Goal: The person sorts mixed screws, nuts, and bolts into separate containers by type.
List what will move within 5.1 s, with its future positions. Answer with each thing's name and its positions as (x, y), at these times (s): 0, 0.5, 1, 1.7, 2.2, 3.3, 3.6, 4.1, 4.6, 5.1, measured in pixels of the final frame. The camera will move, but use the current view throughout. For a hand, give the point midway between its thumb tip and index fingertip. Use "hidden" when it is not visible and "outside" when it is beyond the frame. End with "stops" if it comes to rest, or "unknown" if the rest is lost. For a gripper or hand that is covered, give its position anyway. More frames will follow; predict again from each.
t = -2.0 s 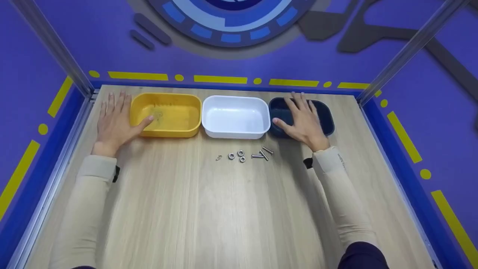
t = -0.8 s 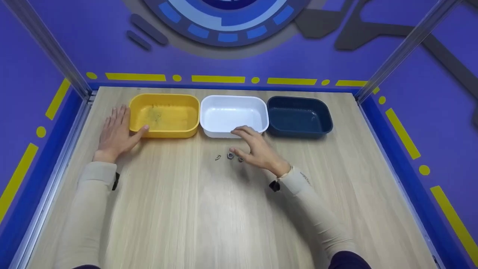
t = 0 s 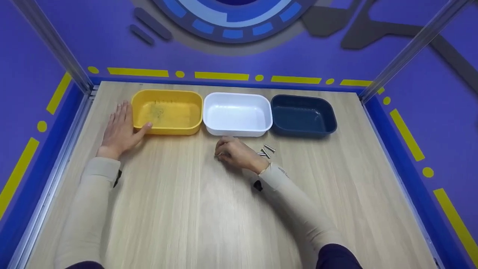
tiny dark screw: (218, 157) (217, 157) (217, 157) (216, 152) (210, 145) (180, 118) (173, 106) (170, 98) (169, 125) (169, 125)
right hand: (219, 160) (220, 161) (220, 160) (219, 154) (215, 150) (183, 122) (176, 110) (173, 102) stops

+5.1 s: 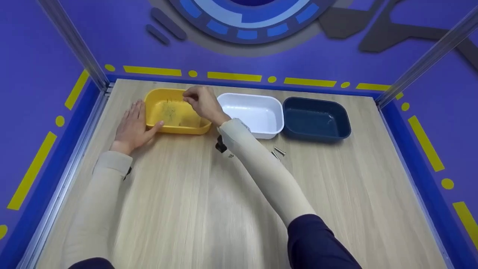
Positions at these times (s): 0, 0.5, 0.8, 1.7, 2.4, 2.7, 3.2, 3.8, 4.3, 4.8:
tiny dark screw: hidden hidden (230, 157) (230, 157) (230, 157) (231, 157) (230, 157) (230, 158) (228, 149) (220, 142)
right hand: (187, 101) (195, 109) (204, 119) (228, 146) (233, 159) (234, 160) (235, 160) (234, 159) (232, 151) (224, 145)

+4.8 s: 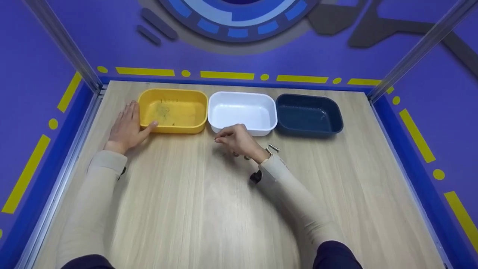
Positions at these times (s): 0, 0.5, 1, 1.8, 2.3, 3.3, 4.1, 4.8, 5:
tiny dark screw: (214, 140) (205, 133) (191, 121) (174, 105) (177, 102) (185, 108) stops
right hand: (218, 143) (208, 134) (196, 123) (179, 107) (182, 104) (190, 102) (205, 115) (221, 133) (223, 138)

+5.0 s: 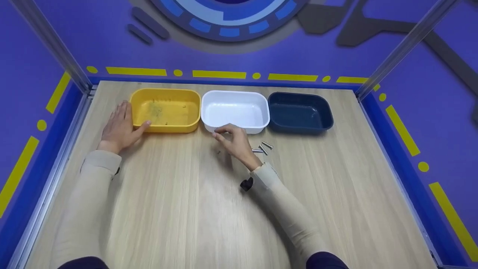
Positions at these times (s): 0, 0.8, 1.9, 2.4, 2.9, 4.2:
tiny dark screw: (219, 152) (218, 152) (218, 153) (215, 149) (213, 142) (182, 121)
right hand: (217, 136) (220, 153) (221, 155) (219, 151) (217, 146) (184, 124)

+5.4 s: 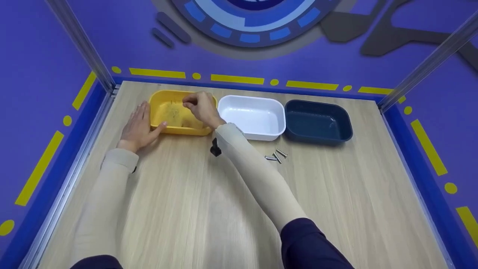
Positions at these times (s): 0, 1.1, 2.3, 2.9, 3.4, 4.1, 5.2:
tiny dark screw: (183, 103) (185, 119) stops
right hand: (186, 105) (197, 106) (239, 130) (250, 144) (257, 158) (258, 165) (255, 165)

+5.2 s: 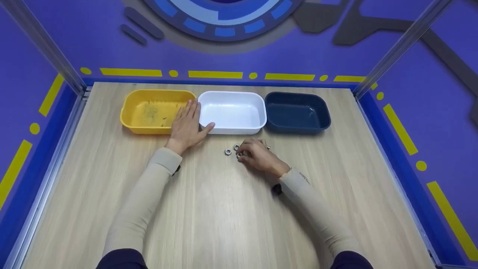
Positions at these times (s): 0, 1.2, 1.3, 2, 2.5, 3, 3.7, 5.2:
silver hex nut: (239, 155) (234, 124) (233, 122) (223, 106) (218, 101) (217, 106) (216, 119) (216, 119)
right hand: (240, 160) (234, 128) (234, 126) (225, 109) (220, 105) (220, 104) (222, 105) (233, 131)

